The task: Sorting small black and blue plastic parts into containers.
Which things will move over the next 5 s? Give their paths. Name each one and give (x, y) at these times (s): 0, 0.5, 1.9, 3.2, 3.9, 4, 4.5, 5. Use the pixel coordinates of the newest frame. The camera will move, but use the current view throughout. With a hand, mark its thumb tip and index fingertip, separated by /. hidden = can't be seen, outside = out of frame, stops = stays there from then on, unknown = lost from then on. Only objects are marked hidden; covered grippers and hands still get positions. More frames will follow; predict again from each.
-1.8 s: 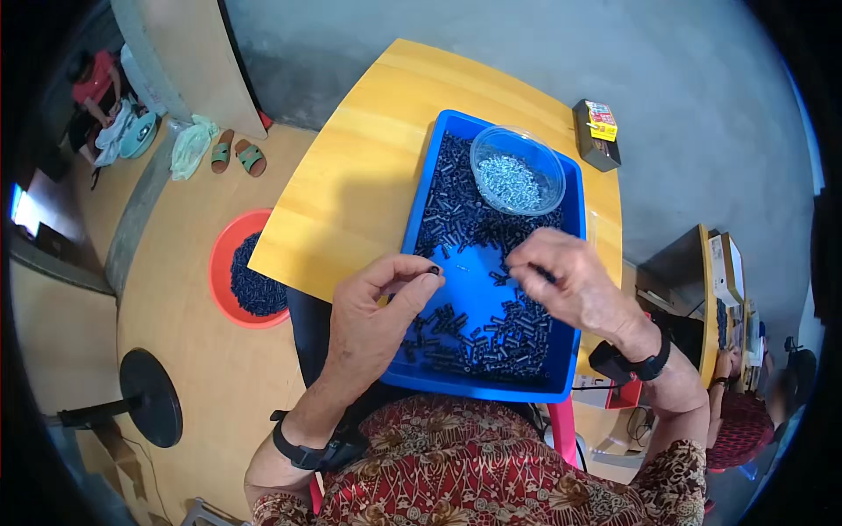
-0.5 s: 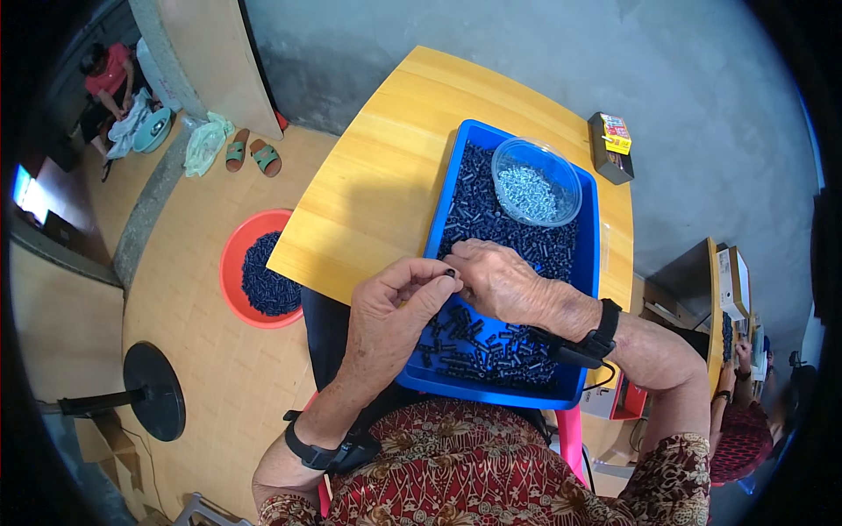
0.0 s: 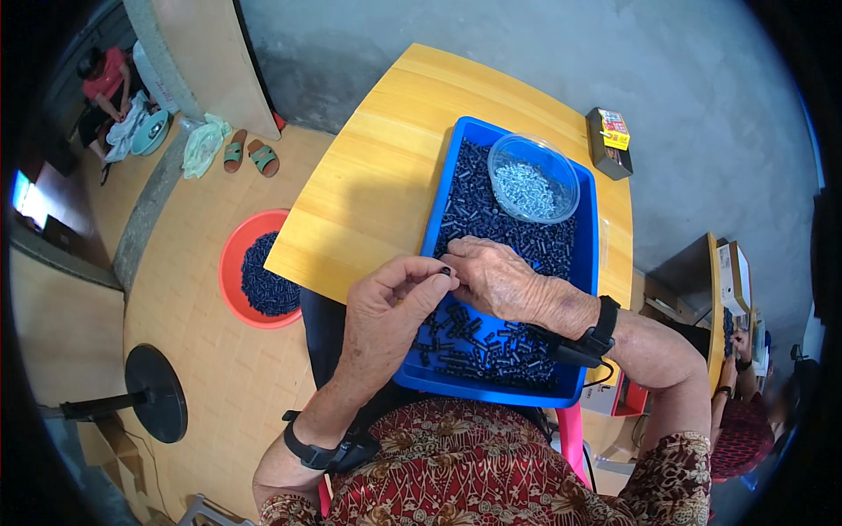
small black plastic sleeve: (445, 271) hidden (474, 295) (492, 311) (492, 312) (492, 312) (489, 316) (484, 315)
right hand: (459, 287)/(452, 275) (463, 283)/(454, 272) (500, 310)/(499, 299) (508, 311)/(501, 301) (509, 322)/(505, 308) (509, 323)/(508, 308) (492, 334)/(501, 317) (488, 328)/(499, 309)

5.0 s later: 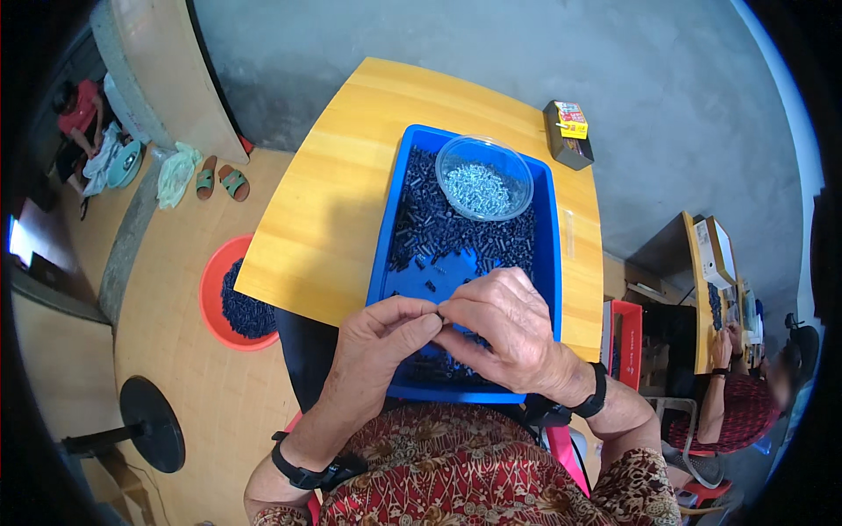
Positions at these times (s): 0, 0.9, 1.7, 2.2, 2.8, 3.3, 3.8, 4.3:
small black plastic sleeve: (439, 317) (424, 302) (398, 303) (406, 294) (404, 301) (402, 298) (408, 297) hidden
left hand: (433, 323)/(441, 311) (420, 313)/(422, 302) (397, 310)/(397, 302) (402, 304)/(402, 294) stops
right hand: (446, 330)/(450, 310) (493, 300)/(491, 280) (497, 305)/(496, 297) (500, 293)/(501, 288) (501, 295)/(502, 289) (503, 288)/(504, 280) (491, 272)/(487, 263) (482, 280)/(470, 265)

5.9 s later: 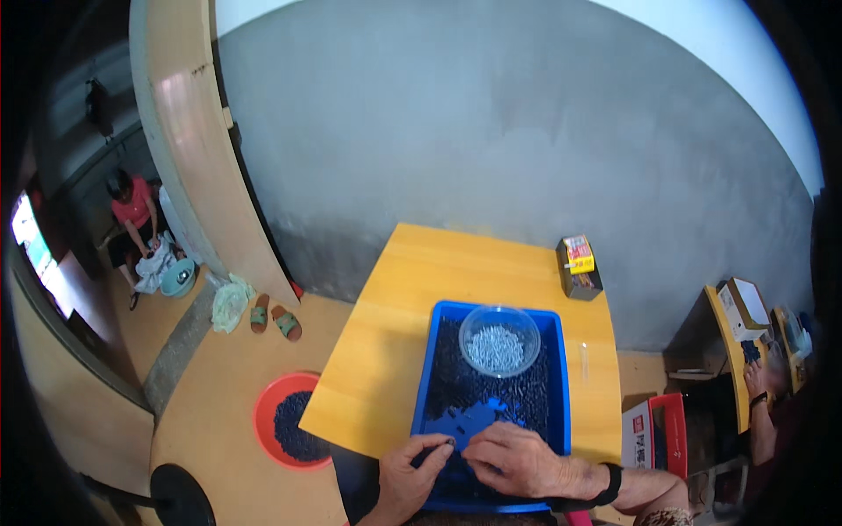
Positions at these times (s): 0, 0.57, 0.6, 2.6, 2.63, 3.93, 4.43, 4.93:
small black plastic sleeve: (451, 442) (461, 435) (461, 435) (490, 444) (490, 444) (489, 445) (495, 445) (499, 443)
left hand: (448, 448)/(447, 441) (457, 442)/(457, 434) (457, 442)/(458, 433) (486, 452)/(488, 442) (486, 453)/(488, 443) (481, 444)/(488, 442) (491, 448)/(499, 446) (491, 446)/(499, 448)
right hand: (474, 464)/(467, 455) (472, 452)/(472, 442) (473, 451)/(474, 440) (503, 445)/(503, 436) (503, 445)/(503, 436) (490, 457)/(493, 434) (493, 456)/(497, 436) (495, 457)/(501, 437)

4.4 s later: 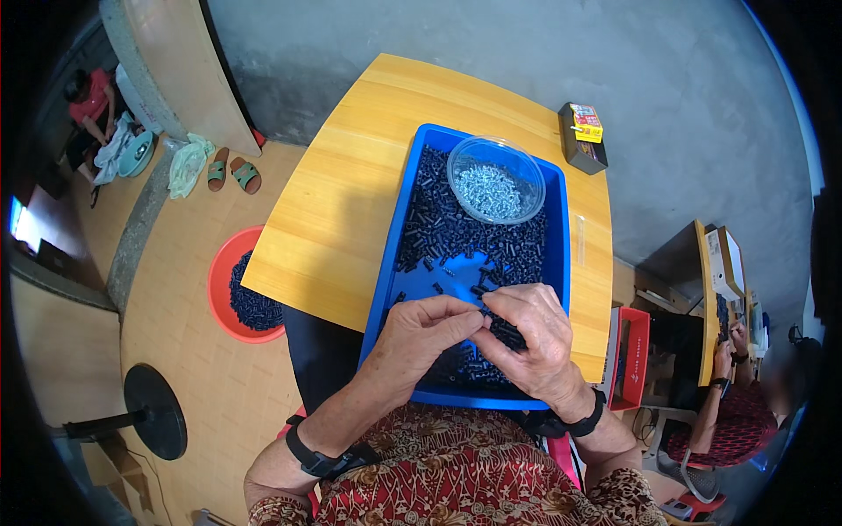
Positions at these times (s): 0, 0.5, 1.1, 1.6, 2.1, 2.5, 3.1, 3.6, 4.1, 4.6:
small black plastic sleeve: (484, 314) (489, 314) (489, 316) (489, 318) (241, 240) hidden hidden hidden hidden hidden
left hand: (479, 318)/(486, 317) (478, 315)/(487, 319) (483, 330)/(487, 331) (483, 327)/(488, 330) (237, 254)/(241, 239) (189, 273)/(187, 266) (360, 331)/(369, 321) (401, 343)/(408, 327) (400, 337)/(406, 328) (400, 335)/(406, 326)
right hand: (478, 330)/(490, 303) (481, 332)/(494, 305) (489, 334)/(493, 319) (486, 330)/(494, 324) (496, 326)/(492, 309) (506, 318)/(503, 305) (515, 320)/(513, 308) (476, 279)/(452, 245) (488, 289)/(473, 266) (464, 298)/(456, 288)

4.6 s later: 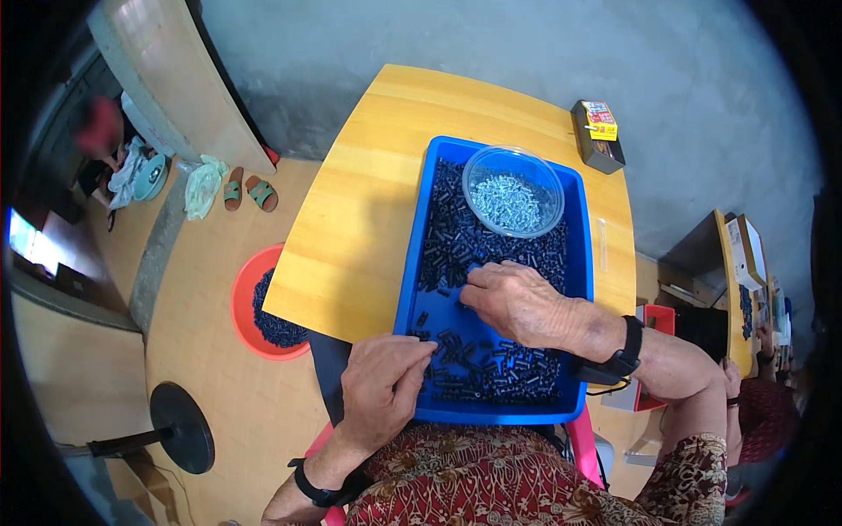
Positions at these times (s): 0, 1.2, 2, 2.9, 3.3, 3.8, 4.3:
small black plastic sleeve: hidden hidden (489, 339) (502, 338) (505, 338) (511, 336) (512, 336)
left hand: (424, 357)/(429, 348) (461, 347)/(458, 334) (477, 336)/(481, 334) (490, 340)/(494, 336) (496, 342)/(499, 337) (496, 334)/(502, 330) (503, 337)/(507, 335)
right hand: (486, 313)/(478, 303) (478, 352)/(480, 340) (498, 347)/(500, 336) (509, 348)/(514, 335) (513, 348)/(517, 338) (520, 345)/(522, 335) (519, 343)/(519, 333)

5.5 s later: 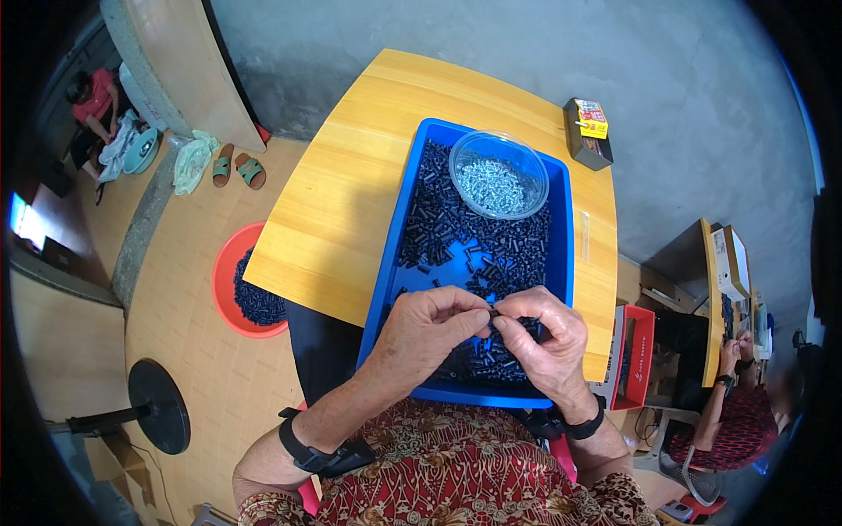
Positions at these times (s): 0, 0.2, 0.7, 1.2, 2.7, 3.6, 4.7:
small black plastic sleeve: (493, 313) (493, 313) (521, 306) (512, 309) hidden hidden hidden
small black plastic sleeve: hidden hidden hidden hidden hidden (458, 321) (397, 316)
left hand: (486, 315)/(490, 312) (486, 315)/(488, 314) (503, 310)/(505, 309) (500, 313)/(501, 310) (447, 319)/(444, 311) (453, 322)/(459, 306) (394, 320)/(398, 298)
right hand: (500, 322)/(503, 312) (499, 321)/(500, 310) (522, 317)/(527, 301) (513, 321)/(519, 308) (526, 316)/(530, 310) (493, 318)/(495, 311) (473, 321)/(476, 311)

